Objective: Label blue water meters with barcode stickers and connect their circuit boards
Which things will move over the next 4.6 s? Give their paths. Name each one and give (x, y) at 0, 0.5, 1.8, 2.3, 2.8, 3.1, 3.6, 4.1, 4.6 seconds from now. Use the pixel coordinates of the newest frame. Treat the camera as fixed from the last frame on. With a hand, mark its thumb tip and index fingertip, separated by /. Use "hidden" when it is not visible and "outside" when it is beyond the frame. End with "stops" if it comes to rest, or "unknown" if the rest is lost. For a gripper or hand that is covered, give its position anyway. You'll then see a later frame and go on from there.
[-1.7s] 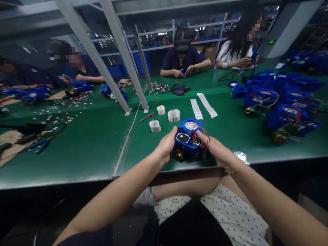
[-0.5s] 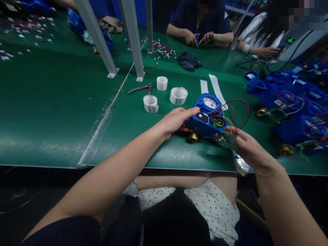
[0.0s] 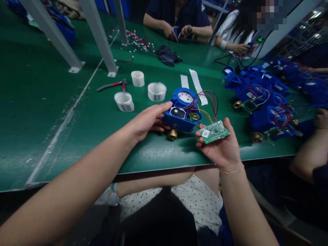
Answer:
green wired circuit board: (214, 132) (212, 132) (200, 133) stops
roll of barcode labels: (124, 102) (124, 102) (141, 91) (137, 108) (174, 164) (175, 172) (171, 173) (166, 173) (165, 172)
left hand: (171, 102)/(172, 112) (171, 101)/(172, 112) (138, 92)/(140, 90) (140, 118)/(138, 118) (172, 185)/(168, 179) (172, 186)/(166, 182) (163, 185)/(160, 183) (165, 186)/(164, 177) (169, 191)/(167, 184)
right hand: (224, 117)/(200, 126) (222, 118)/(200, 126) (194, 153)/(216, 134) (178, 173)/(181, 162) (175, 185)/(172, 184) (173, 192)/(177, 190) (174, 194)/(174, 190) (171, 195)/(168, 193) (172, 190)/(173, 184)

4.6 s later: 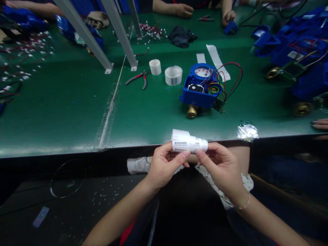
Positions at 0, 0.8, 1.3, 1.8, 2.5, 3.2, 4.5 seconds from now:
blue water meter: (200, 88) (200, 88) (200, 88) (200, 88) (200, 88) (201, 87) (204, 99)
roll of barcode labels: (188, 142) (181, 145) (179, 145) (153, 114) (150, 103) (147, 95) (147, 95)
small barcode sticker: hidden hidden (193, 147) (219, 135) (262, 68) (260, 68) (205, 93)
left hand: (193, 152)/(191, 148) (189, 153)/(190, 152) (188, 151)/(188, 151) (166, 125)/(161, 125) (173, 97)/(186, 83) (185, 103)/(198, 92) (194, 114)/(197, 93)
right hand: (195, 154)/(196, 150) (198, 152)/(197, 145) (198, 155)/(198, 146) (225, 136)/(221, 134) (238, 93)/(264, 76) (240, 92)/(265, 74) (216, 90)/(217, 91)

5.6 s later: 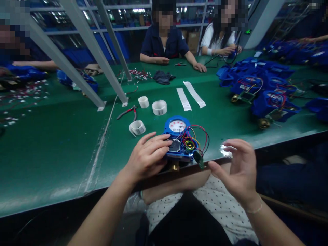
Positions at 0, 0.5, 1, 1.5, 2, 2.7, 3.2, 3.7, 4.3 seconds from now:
blue water meter: (178, 141) (178, 137) (175, 134) stops
green wired circuit board: (199, 159) (199, 155) (182, 166) (170, 161) (168, 160) (177, 164) (175, 165) stops
left hand: (165, 157)/(171, 153) (161, 155)/(167, 138) (186, 184)/(183, 171) (171, 173)/(175, 171) (168, 171)/(174, 165) (177, 170)/(178, 173) (176, 170)/(177, 173) (175, 170)/(177, 173) (173, 169)/(176, 170)
right hand: (209, 162)/(225, 144) (201, 141)/(193, 135) (191, 153)/(192, 152) (177, 169)/(175, 158) (172, 163)/(172, 163) (183, 160)/(179, 151) (182, 162)/(175, 154) (181, 162)/(175, 156) (179, 159)/(179, 160)

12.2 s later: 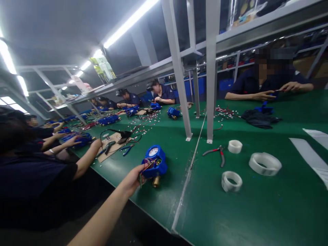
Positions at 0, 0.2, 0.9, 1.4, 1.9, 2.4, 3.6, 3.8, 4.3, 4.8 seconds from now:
blue water meter: (154, 164) (155, 193) outside outside outside stops
green wired circuit board: (142, 179) (158, 188) outside outside outside outside outside outside outside outside
left hand: (149, 164)/(150, 167) (152, 201)/(152, 199) outside outside/(292, 237) outside outside outside outside outside outside

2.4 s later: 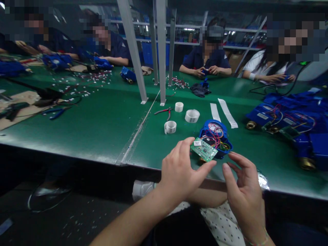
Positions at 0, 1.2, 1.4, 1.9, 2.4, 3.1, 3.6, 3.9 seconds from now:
green wired circuit board: (204, 150) (206, 151) (206, 151) (212, 152) (207, 153) (208, 156) (208, 158) (216, 162)
left hand: (213, 161)/(194, 139) (201, 146)/(206, 155) (197, 142)/(205, 155) (203, 146)/(209, 157) (215, 164)/(199, 148) (218, 167)/(199, 147) (218, 168)/(199, 148) (211, 161)/(194, 140)
right hand: (224, 167)/(231, 154) (209, 150)/(209, 151) (226, 165)/(227, 165) (263, 177)/(267, 175) (239, 181)/(250, 171) (223, 180)/(222, 171) stops

